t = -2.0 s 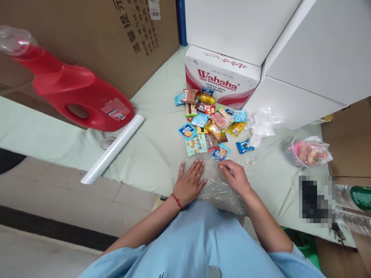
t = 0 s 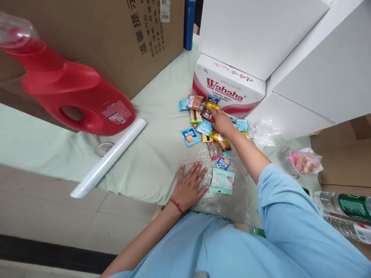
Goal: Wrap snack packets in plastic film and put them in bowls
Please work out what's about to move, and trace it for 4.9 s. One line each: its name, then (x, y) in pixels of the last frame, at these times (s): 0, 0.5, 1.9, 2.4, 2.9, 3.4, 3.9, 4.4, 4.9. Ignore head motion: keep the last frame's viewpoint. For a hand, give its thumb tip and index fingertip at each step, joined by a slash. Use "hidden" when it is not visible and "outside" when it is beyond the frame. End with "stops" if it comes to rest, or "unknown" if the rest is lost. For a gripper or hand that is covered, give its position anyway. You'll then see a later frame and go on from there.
red snack packet: (208, 115) (233, 147) (217, 183) (218, 182) (223, 183) (214, 184) (218, 185) stops
clear plastic film sheet: (219, 193) (219, 193) (219, 193) (219, 193) (219, 193) (219, 193) (219, 193) (218, 189) (217, 180)
left hand: (208, 186)/(207, 169) (208, 186)/(207, 167) (208, 185)/(208, 167) (208, 186)/(208, 168) (208, 187)/(208, 168) (205, 185)/(206, 168) (198, 186)/(203, 172) (189, 204)/(194, 204) (186, 169)/(184, 166)
right hand: (214, 119)/(210, 109) (235, 151)/(235, 147) (222, 189)/(217, 175) (220, 191)/(217, 175) (226, 191)/(224, 175) (218, 192)/(213, 178) (225, 198)/(224, 180) (240, 217)/(235, 216) (243, 179)/(241, 172)

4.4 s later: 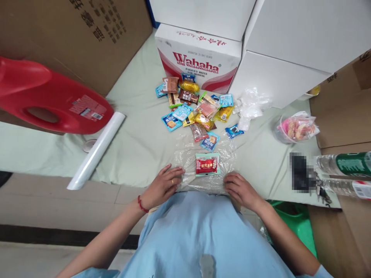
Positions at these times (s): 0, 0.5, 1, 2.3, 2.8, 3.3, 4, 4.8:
mint green snack packet: (208, 164) (208, 164) (209, 163) (204, 162) (206, 163) (207, 162) (195, 158) (245, 144)
red snack packet: (206, 165) (206, 165) (209, 164) (202, 165) (204, 165) (205, 163) (195, 161) hidden
clear plastic film sheet: (204, 168) (203, 160) (203, 157) (204, 164) (210, 164) (215, 166) (196, 158) (244, 145)
left hand: (176, 185)/(183, 185) (169, 154)/(168, 152) (204, 174)/(212, 166) (171, 166)/(176, 169) (196, 166)/(195, 168) (205, 180)/(215, 169) (193, 182)/(207, 175) (179, 170)/(183, 166)
right hand: (227, 191)/(223, 190) (230, 156)/(228, 150) (205, 144)/(204, 135) (207, 173)/(197, 170) (206, 175)/(197, 170) (232, 169)/(234, 160) (198, 155)/(198, 155) (259, 147)/(246, 140)

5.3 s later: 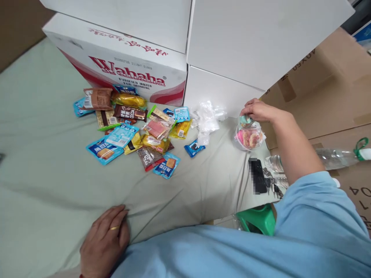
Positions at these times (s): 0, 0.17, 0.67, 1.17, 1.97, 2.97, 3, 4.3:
mint green snack packet: (246, 120) (242, 121) (258, 113) hidden hidden (256, 106) stops
clear plastic film sheet: (246, 120) (242, 121) (258, 113) hidden hidden (256, 106) stops
clear plastic bowl of wrapped snacks: (249, 137) (249, 137) (249, 137) (249, 137) (254, 145) (258, 146) (258, 146) (256, 111)
right hand: (248, 115)/(240, 116) (244, 118)/(237, 120) (263, 102)/(256, 101) unknown

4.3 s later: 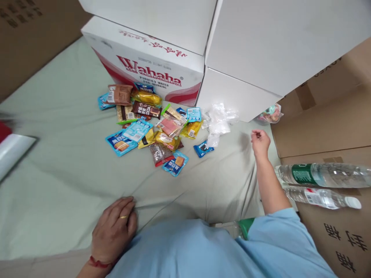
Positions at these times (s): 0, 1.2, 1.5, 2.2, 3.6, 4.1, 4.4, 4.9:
clear plastic film sheet: hidden (167, 196) (174, 195) (188, 201) (167, 202) (161, 201) (166, 192) (162, 195)
left hand: (132, 208)/(137, 203) (152, 188)/(150, 192) (160, 184)/(157, 189) (160, 183)/(161, 189) (143, 197)/(145, 197) (138, 198)/(138, 198) (136, 199)/(135, 200) (118, 189)/(115, 189)
right hand: (253, 134)/(252, 132) (188, 197)/(185, 198) (198, 187)/(196, 185) (199, 185)/(202, 185) (201, 179)/(201, 174) (180, 186)/(176, 186) (195, 188)/(194, 188) (201, 182)/(202, 183)

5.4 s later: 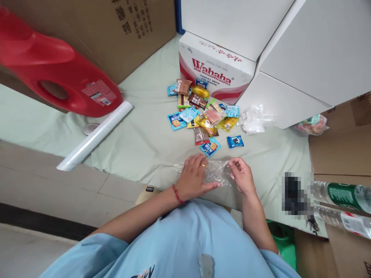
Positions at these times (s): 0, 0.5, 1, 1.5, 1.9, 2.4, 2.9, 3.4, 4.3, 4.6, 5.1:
clear plastic film sheet: (212, 171) (212, 159) (197, 159) (195, 165) (186, 165) (193, 167) (193, 161) (190, 158) (192, 157) (192, 158) (195, 155)
left hand: (217, 181)/(211, 166) (200, 159)/(199, 164) (183, 152)/(183, 157) (170, 144)/(166, 149) (158, 154)/(156, 160) (176, 170)/(170, 168) (165, 177)/(161, 174) (165, 165)/(170, 164) (178, 158)/(184, 155) stops
right hand: (229, 162)/(230, 164) (245, 165)/(242, 172) (212, 161)/(213, 163) (223, 164)/(224, 165) (216, 166)/(219, 169) (222, 172)/(225, 165) (224, 145)/(226, 149) (230, 150)/(233, 149) (215, 177)/(211, 173) (208, 174)/(209, 161) (209, 164)/(209, 163)

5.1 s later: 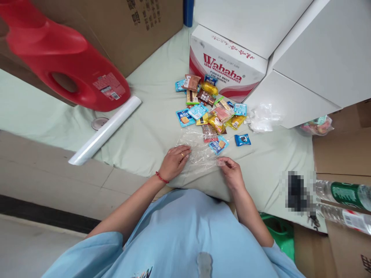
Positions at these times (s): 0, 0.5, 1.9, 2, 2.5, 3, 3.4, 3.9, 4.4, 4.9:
clear plastic film sheet: (203, 152) (204, 161) (208, 168) (208, 168) (208, 168) (208, 168) (208, 168) (208, 168) (210, 163) (211, 159)
yellow snack packet: (217, 124) (217, 124) (215, 122) (216, 121) (212, 166) (222, 159) (209, 160) stops
left hand: (188, 156)/(193, 152) (189, 156)/(193, 151) (196, 155)/(198, 143) stops
right hand: (218, 162)/(218, 161) (222, 180)/(225, 174) (215, 128)/(219, 120) (218, 126)/(222, 117) (219, 159)/(217, 159) (224, 166)/(219, 155) (214, 167)/(210, 154) (224, 195)/(221, 187) (235, 174)/(231, 175) (231, 164)/(230, 167)

